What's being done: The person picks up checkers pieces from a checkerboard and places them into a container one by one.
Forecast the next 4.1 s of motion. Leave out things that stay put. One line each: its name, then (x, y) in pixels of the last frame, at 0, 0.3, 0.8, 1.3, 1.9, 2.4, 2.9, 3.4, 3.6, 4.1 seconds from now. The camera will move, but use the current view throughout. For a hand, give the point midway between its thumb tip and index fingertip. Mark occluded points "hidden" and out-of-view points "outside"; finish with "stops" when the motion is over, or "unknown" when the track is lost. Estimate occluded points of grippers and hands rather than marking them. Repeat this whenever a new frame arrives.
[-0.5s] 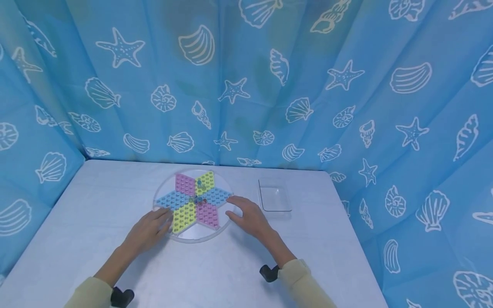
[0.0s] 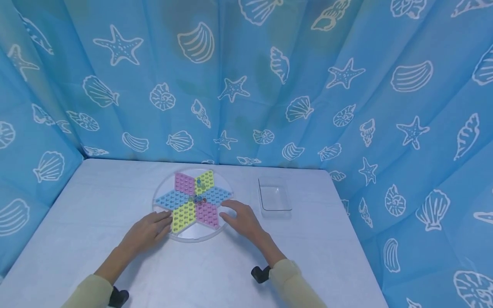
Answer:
red glass marble: (204, 201) (204, 201) (204, 201) (204, 201) (203, 200) (203, 200) (203, 200) (209, 199) (215, 196) (227, 193)
right hand: (226, 206) (221, 206) (216, 199) (213, 198) (211, 198) (210, 199) (210, 199) (215, 198) (220, 197) (231, 194)

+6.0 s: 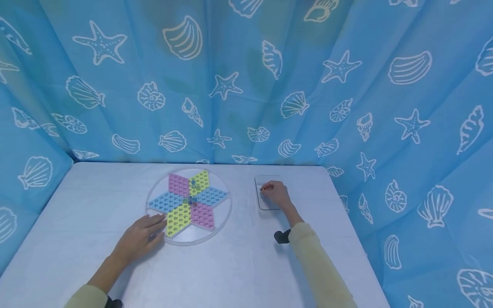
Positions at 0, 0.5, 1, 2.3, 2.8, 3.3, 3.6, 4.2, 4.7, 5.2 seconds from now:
right hand: (265, 189) (264, 190) (262, 190) (265, 184) (256, 178) (236, 186) (225, 195) (211, 204) (207, 204) (204, 203)

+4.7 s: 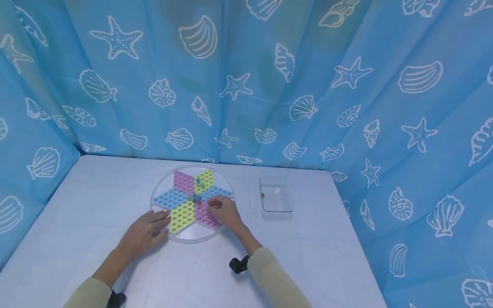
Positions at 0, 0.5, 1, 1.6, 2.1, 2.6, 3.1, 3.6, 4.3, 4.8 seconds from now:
yellow-green glass marble: (199, 201) (199, 201) (199, 201) (198, 202) (198, 202) (198, 202) (200, 201) (208, 199) (232, 191) (248, 188)
right hand: (212, 203) (208, 201) (206, 202) (205, 202) (205, 201) (205, 202) (207, 201) (214, 199) (238, 189) (253, 187)

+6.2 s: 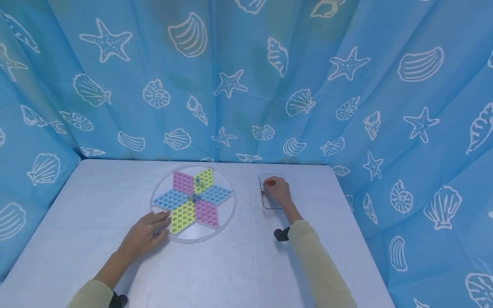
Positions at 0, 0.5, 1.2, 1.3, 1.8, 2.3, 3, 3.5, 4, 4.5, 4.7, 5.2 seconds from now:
right hand: (268, 184) (268, 185) (266, 185) (266, 185) (266, 184) (265, 178) (244, 180) (230, 186) (220, 190) (214, 192) (212, 194) (208, 197)

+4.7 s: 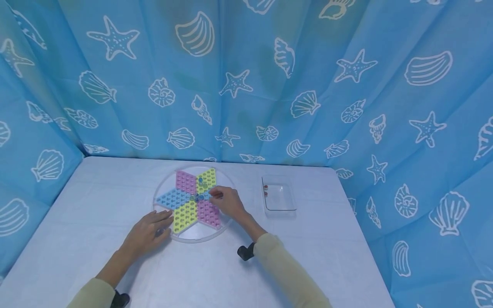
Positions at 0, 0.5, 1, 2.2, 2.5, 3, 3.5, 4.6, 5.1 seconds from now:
blue glass marble: (201, 198) (201, 198) (201, 198) (202, 197) (203, 196) (214, 197) (222, 194) (252, 180) (265, 181)
right hand: (215, 194) (211, 197) (208, 197) (209, 196) (210, 197) (219, 197) (227, 193) (256, 179) (268, 180)

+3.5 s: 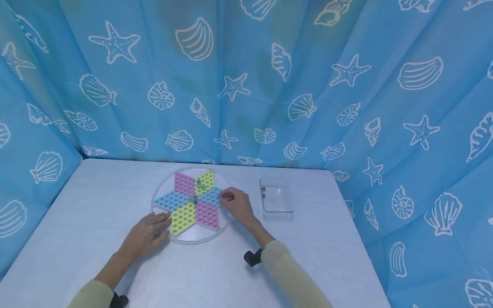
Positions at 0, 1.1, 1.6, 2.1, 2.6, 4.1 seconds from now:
blue glass marble: (220, 196) (250, 182) (263, 182) (263, 189) stops
right hand: (225, 195) (254, 180) (266, 182) (267, 188) stops

